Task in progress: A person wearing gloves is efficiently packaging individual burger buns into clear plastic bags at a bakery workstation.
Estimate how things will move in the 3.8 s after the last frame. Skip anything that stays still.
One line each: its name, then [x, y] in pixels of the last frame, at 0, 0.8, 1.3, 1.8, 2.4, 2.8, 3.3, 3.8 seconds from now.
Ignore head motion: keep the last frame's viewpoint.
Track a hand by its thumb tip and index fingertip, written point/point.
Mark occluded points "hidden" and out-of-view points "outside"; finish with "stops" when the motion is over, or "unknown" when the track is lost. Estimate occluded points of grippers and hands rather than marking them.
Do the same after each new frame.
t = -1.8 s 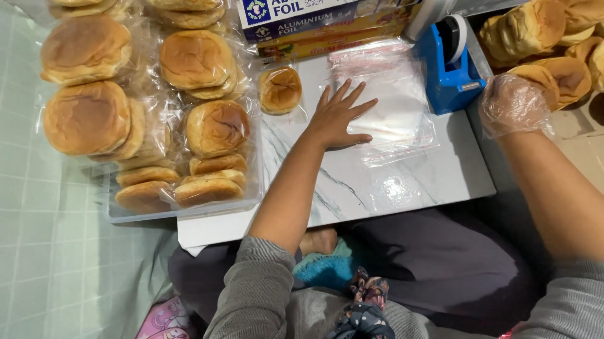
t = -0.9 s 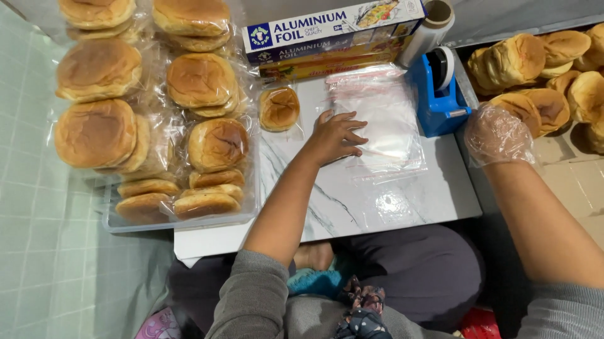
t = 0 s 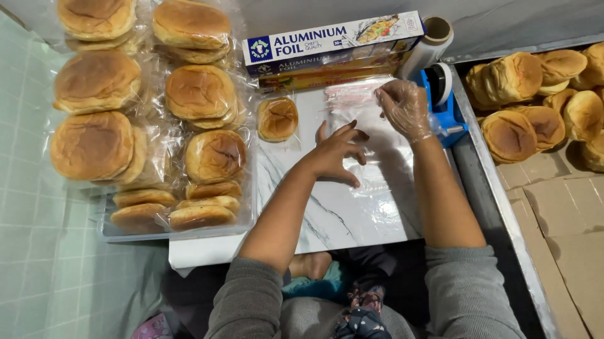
clear plastic bag: [370, 137] [372, 134] [368, 124] [366, 145] [361, 142] [360, 148] stops
left hand: [359, 185]/[362, 164] [336, 113]/[344, 113] [370, 153]/[366, 131] [355, 151]/[360, 128] [340, 131]/[336, 107] [340, 124]/[335, 114] [341, 124]/[331, 118] [340, 124]/[334, 122]
right hand: [378, 90]/[377, 92] [422, 88]/[420, 82] [371, 102]/[365, 91] [367, 120]/[373, 117] [376, 115]/[376, 103] [369, 118]/[378, 112] [365, 114]/[371, 110] [369, 116]/[370, 112]

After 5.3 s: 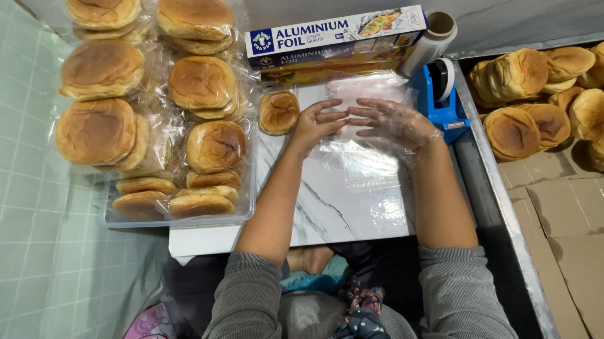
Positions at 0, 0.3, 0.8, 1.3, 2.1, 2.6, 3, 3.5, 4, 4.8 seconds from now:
clear plastic bag: [363, 134] [366, 132] [374, 124] [381, 112] [361, 133] [364, 138] [351, 136] [353, 132] [354, 133] [368, 134]
golden burger bun: [588, 114] [588, 114] [588, 114] [588, 114] [588, 114] [588, 114] [588, 114] [586, 115] outside [380, 123]
left hand: [345, 124]/[341, 101] [350, 131]/[346, 103] [351, 135]/[349, 103] [354, 133]/[338, 91] [334, 96]/[350, 98] [343, 102]/[356, 105] [318, 106]/[329, 105] [316, 103]/[330, 103] [314, 105]/[324, 96] [334, 111]/[338, 99]
right hand: [380, 121]/[355, 101] [382, 128]/[356, 93] [391, 130]/[366, 81] [379, 110]/[375, 67] [337, 138]/[325, 105] [344, 140]/[333, 107] [518, 96]/[499, 89] [591, 116]/outside outside [385, 127]/[389, 116]

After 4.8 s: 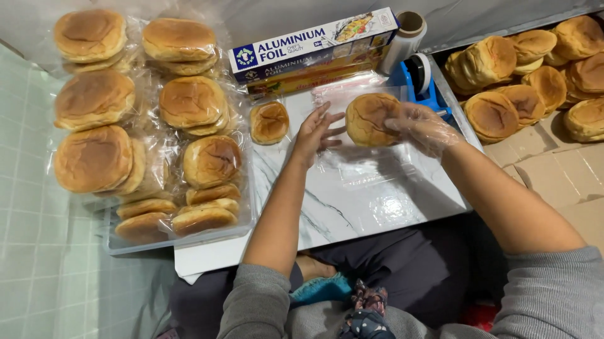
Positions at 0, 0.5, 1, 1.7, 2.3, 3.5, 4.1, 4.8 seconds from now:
clear plastic bag: [363, 132] [365, 133] [360, 134] [348, 107] [340, 101] [336, 124] [339, 109] [337, 116]
golden burger bun: [374, 120] [358, 123] [350, 127] [327, 106] [336, 110] [337, 130] [339, 110] [337, 116]
left hand: [328, 113]/[329, 103] [354, 143]/[347, 116] [357, 149]/[349, 126] [328, 115]/[323, 106] [329, 116]/[322, 105] [307, 105]/[317, 106] [319, 114]/[322, 119] [317, 125]/[318, 136]
right hand: [380, 122]/[381, 112] [367, 132]/[374, 119] [365, 137]/[369, 120] [383, 94]/[387, 92] [340, 106]/[347, 98] [365, 99]/[361, 99] [369, 102]/[374, 107] [369, 104]/[365, 103]

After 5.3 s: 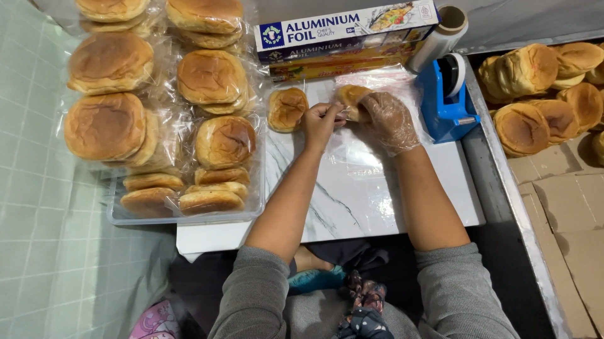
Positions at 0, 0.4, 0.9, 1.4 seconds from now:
clear plastic bag: [361, 105] [376, 80] [349, 103] [348, 101]
golden burger bun: [357, 103] [376, 84] [346, 103] [346, 99]
left hand: [341, 105]/[342, 114] [357, 110]/[329, 78] [348, 106]/[338, 105] [344, 106]/[325, 89]
right hand: [363, 114]/[358, 100] [376, 94]/[387, 91] [355, 114]/[360, 105] [354, 111]/[361, 103]

